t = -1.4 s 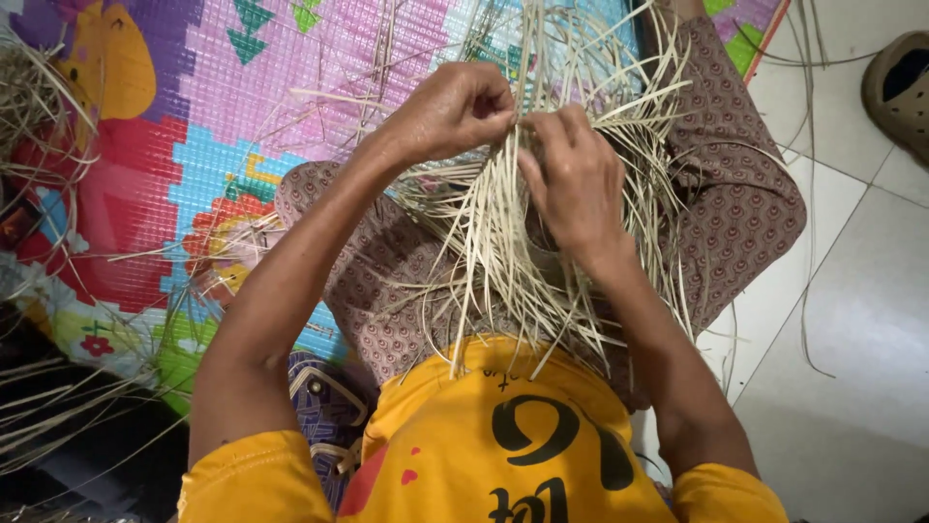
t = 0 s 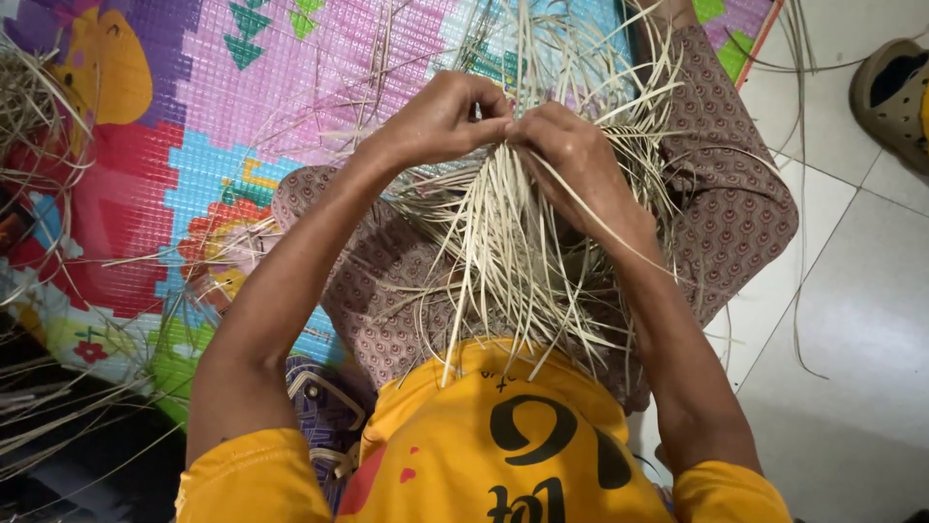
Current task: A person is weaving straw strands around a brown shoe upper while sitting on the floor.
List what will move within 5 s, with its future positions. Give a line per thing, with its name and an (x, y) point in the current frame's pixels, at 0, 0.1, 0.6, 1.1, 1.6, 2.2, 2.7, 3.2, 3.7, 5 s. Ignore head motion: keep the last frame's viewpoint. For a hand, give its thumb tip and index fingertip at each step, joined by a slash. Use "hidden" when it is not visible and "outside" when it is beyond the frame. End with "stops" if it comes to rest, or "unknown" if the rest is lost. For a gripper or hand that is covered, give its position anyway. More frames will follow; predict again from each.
brown shoe upper with woven straw strands: (549, 189) (549, 187) (554, 183) (550, 196) (562, 202) (555, 201) (553, 219) (553, 225) (557, 208) (554, 209)
right hand: (517, 139)/(507, 137) (526, 132)/(519, 130) (516, 131)/(518, 133) (551, 108)/(563, 99) (511, 171)/(522, 159) (521, 195)/(520, 204) (575, 269)/(561, 290) (600, 325)/(576, 339) (615, 343)/(597, 344) (652, 235)/(673, 223)

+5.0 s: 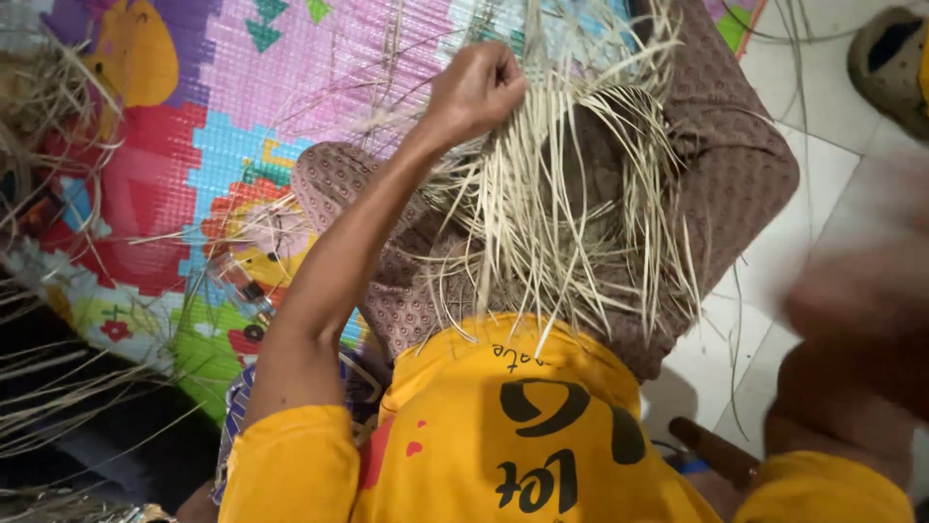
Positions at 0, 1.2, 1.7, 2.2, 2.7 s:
brown shoe upper with woven straw strands: (569, 167) (570, 141) (573, 145) (568, 142) (559, 146)
left hand: (514, 87)/(508, 88) (564, 91)/(549, 59) (558, 94)/(526, 60) (555, 96)/(508, 62) (546, 93)/(536, 63)
right hand: (673, 155)/(692, 146) (583, 69)/(586, 58) (613, 8)/(630, 8) (583, 90)/(580, 82) (563, 82)/(566, 72)

